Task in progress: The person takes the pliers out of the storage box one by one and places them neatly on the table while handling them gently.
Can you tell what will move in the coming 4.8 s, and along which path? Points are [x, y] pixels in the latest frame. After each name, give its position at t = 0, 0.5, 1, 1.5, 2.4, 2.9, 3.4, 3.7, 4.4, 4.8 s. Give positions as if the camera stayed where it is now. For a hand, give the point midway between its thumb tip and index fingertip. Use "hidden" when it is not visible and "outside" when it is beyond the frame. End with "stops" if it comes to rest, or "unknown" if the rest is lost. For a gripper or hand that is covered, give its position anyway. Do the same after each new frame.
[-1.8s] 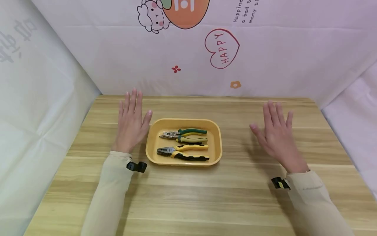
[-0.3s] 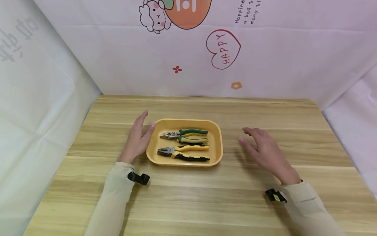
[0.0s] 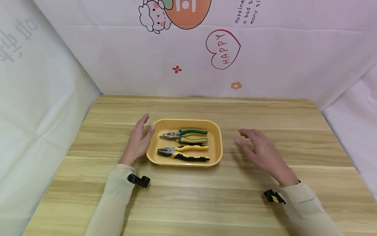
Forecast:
left hand: [155, 119] [155, 123] [156, 126] stops
right hand: [242, 136] [236, 140] [230, 142] [223, 144] [210, 143] [204, 142] [200, 141] [197, 140] [193, 135] [192, 134]

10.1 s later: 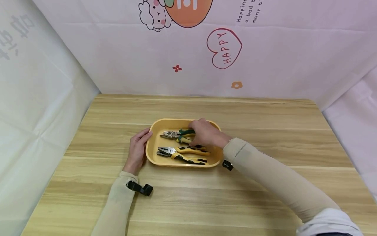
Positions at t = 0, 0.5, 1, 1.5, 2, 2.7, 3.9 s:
green and yellow handled pliers: [184, 136] [184, 136] [184, 136] [184, 136] [184, 136] [187, 133] [194, 129]
right hand: [192, 138] [191, 137] [191, 137] [191, 137] [191, 137] [193, 135] [202, 134]

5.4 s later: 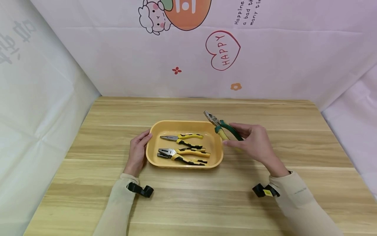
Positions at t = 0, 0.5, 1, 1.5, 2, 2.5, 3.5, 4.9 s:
green and yellow handled pliers: [223, 128] [232, 128] [241, 127] [244, 126] [246, 127] stops
right hand: [229, 133] [238, 133] [246, 131] [249, 132] [250, 133] [250, 131] [252, 130] [250, 135]

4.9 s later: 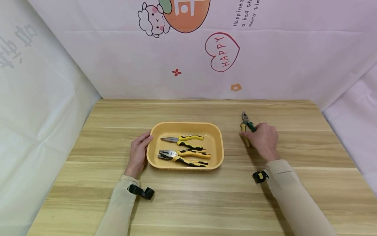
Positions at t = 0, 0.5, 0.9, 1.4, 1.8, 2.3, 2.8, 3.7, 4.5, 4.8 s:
right hand: [251, 136] [251, 136] [251, 131] [247, 122] [243, 125] [235, 127] [223, 130] [207, 138] [198, 145] [197, 149]

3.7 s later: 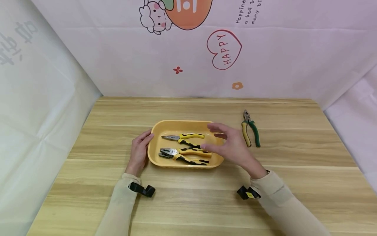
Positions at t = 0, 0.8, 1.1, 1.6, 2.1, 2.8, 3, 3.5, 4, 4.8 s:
right hand: [208, 136] [199, 143] [198, 148] [196, 151] [195, 152] stops

